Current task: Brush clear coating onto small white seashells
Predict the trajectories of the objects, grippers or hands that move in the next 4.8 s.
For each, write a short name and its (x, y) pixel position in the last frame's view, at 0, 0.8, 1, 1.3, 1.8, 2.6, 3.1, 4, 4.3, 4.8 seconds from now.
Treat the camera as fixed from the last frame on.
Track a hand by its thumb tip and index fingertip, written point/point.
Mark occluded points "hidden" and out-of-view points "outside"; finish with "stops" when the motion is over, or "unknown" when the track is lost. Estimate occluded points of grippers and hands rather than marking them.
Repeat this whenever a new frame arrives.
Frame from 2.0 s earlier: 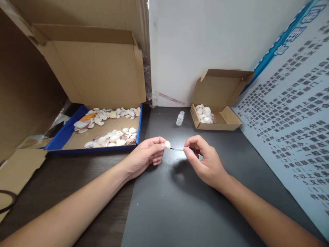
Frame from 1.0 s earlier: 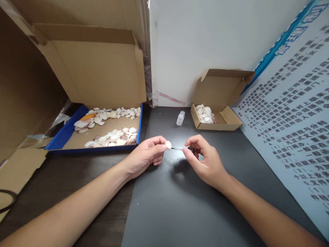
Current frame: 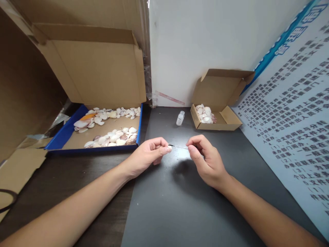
small applicator brush with black cap: (184, 148) (185, 150) (184, 152) (182, 151) (183, 152) (184, 150) (181, 152) (183, 149) (184, 145) (190, 100)
left hand: (173, 148)/(166, 152) (173, 150)/(166, 153) (173, 150)/(167, 153) (173, 151)/(167, 153) (170, 146)/(164, 149) (170, 146)/(163, 151) (168, 143)/(165, 149) (170, 144)/(166, 148) (171, 146)/(166, 149) (171, 148)/(166, 150)
right hand: (189, 147)/(188, 150) (186, 150)/(189, 150) (185, 152)/(188, 152) (186, 152)/(188, 152) (184, 152)/(187, 153) (189, 147)/(187, 153) (183, 150)/(185, 155) (187, 147)/(185, 152) (187, 144)/(189, 144) (190, 97)/(192, 99)

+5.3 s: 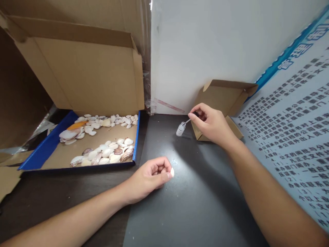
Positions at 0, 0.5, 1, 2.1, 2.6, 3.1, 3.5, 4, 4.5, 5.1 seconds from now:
small white seashell: (172, 172) (171, 173) (172, 173) (164, 162) (168, 163) (170, 166) (172, 168) (170, 166) stops
small applicator brush with black cap: (191, 119) (187, 120) (190, 120) (194, 142) (185, 169) stops
left hand: (176, 173)/(168, 176) (175, 174)/(168, 177) (175, 174)/(168, 177) (167, 163)/(161, 165) (170, 165)/(164, 166) (172, 168)/(166, 171) (174, 170)/(166, 172) (172, 168)/(165, 171) stops
right hand: (190, 115)/(191, 117) (186, 118)/(187, 120) (190, 115)/(190, 119) (198, 135)/(194, 136) (190, 161)/(191, 166) (191, 158)/(195, 167) (188, 164)/(193, 169) stops

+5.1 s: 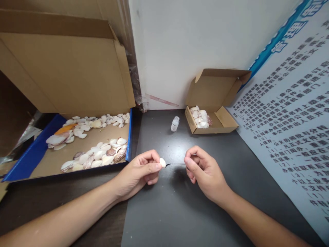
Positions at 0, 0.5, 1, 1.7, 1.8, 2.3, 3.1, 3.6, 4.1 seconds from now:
small applicator brush with black cap: (181, 164) (180, 164) (181, 166) (182, 168) (181, 166) (182, 164) (181, 170) stops
right hand: (183, 159)/(187, 165) (181, 159)/(186, 165) (183, 158)/(186, 166) (187, 157)/(188, 166) (185, 158)/(187, 166) (184, 166)/(188, 168) (181, 172)/(186, 174) (180, 172)/(186, 175) (179, 176)/(186, 177)

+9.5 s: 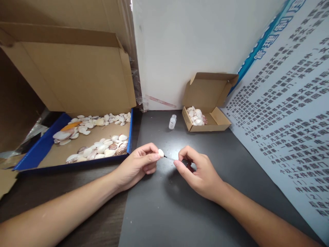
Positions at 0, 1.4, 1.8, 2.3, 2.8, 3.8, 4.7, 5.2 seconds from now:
small white seashell: (161, 153) (161, 153) (160, 154) (159, 152) (158, 154) (157, 154) (158, 159) (159, 160)

